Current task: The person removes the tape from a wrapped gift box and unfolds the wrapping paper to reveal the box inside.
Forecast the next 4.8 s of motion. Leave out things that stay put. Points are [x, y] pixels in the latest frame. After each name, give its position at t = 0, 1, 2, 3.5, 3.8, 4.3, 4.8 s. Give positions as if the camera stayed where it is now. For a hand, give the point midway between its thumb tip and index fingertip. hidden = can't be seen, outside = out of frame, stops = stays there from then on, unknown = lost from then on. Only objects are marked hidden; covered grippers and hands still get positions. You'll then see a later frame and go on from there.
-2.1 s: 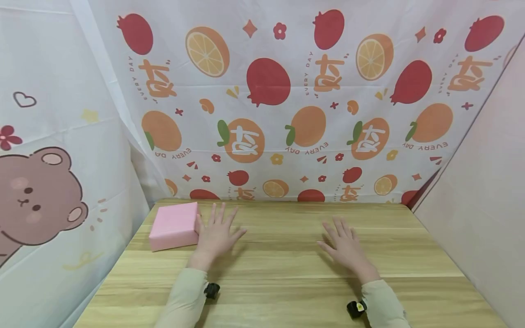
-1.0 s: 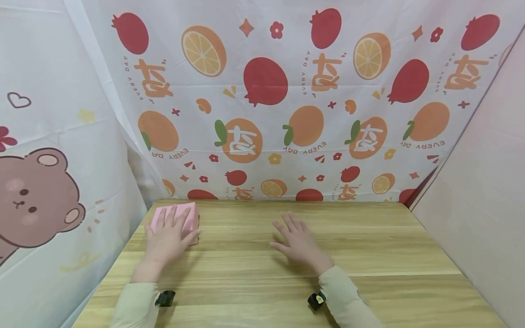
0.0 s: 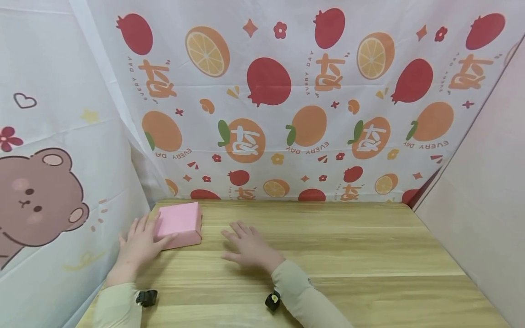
pink gift wrapping paper: [179, 225] [177, 225] [185, 226] [219, 229] [228, 230] [245, 235] [260, 238]
left hand: [153, 222] [148, 229] [158, 230] [190, 233] [199, 236] [215, 240] [229, 246]
right hand: [207, 244] [175, 240] [184, 241] [221, 247] [231, 249] [250, 252] [266, 256]

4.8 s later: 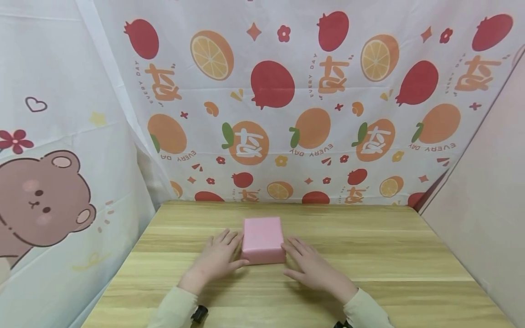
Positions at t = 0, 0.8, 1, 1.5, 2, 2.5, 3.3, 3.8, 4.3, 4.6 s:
pink gift wrapping paper: [263, 240] [288, 243] [293, 243] [295, 244] [295, 244] [295, 244] [295, 243] [294, 239] [296, 233] [296, 232]
left hand: [233, 247] [257, 250] [262, 250] [263, 242] [261, 224] [259, 222] [265, 232] [265, 228] [265, 222] [264, 221]
right hand: [270, 258] [296, 262] [301, 262] [303, 250] [300, 225] [303, 222] [298, 233] [297, 229] [298, 224] [299, 223]

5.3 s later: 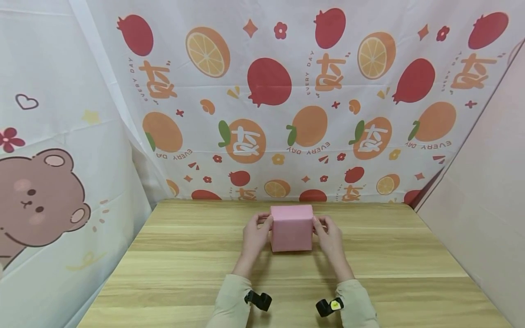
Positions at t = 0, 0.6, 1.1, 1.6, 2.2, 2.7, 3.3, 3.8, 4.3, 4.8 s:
left hand: [257, 216] [259, 218] [259, 221] [260, 226] [259, 225] [259, 235] [260, 239] stops
right hand: [300, 219] [301, 219] [300, 222] [299, 226] [300, 229] [298, 238] [300, 236] [292, 225] stops

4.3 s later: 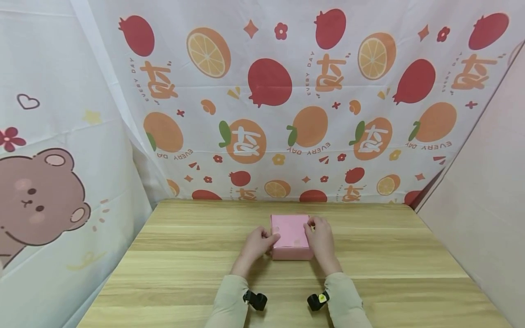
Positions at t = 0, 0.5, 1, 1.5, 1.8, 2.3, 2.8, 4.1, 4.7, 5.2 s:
right hand: [293, 226] [292, 228] [298, 227] [304, 228] [306, 230] [302, 228] [302, 227] [310, 224] [307, 226] [296, 226]

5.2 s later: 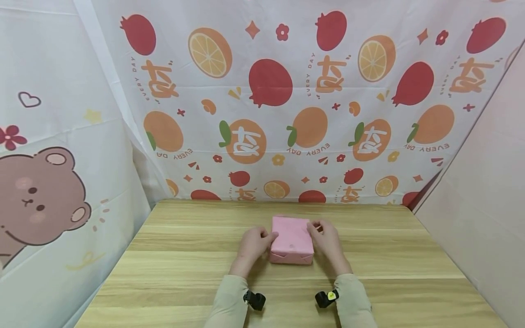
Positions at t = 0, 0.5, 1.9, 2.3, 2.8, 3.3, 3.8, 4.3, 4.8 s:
left hand: [259, 239] [261, 238] [260, 230] [260, 227] [264, 230] [264, 230] [259, 231] stops

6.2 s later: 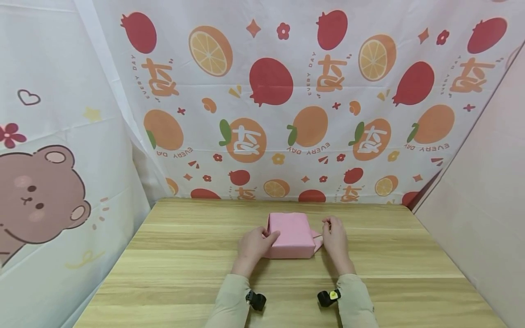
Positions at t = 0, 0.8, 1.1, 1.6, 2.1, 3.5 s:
pink gift wrapping paper: [291, 235] [291, 233] [290, 232] [291, 233] [291, 233] [293, 265]
left hand: [260, 238] [261, 223] [263, 215] [266, 214] [266, 214] [265, 310]
right hand: [311, 223] [291, 218] [289, 214] [285, 213] [285, 213] [297, 304]

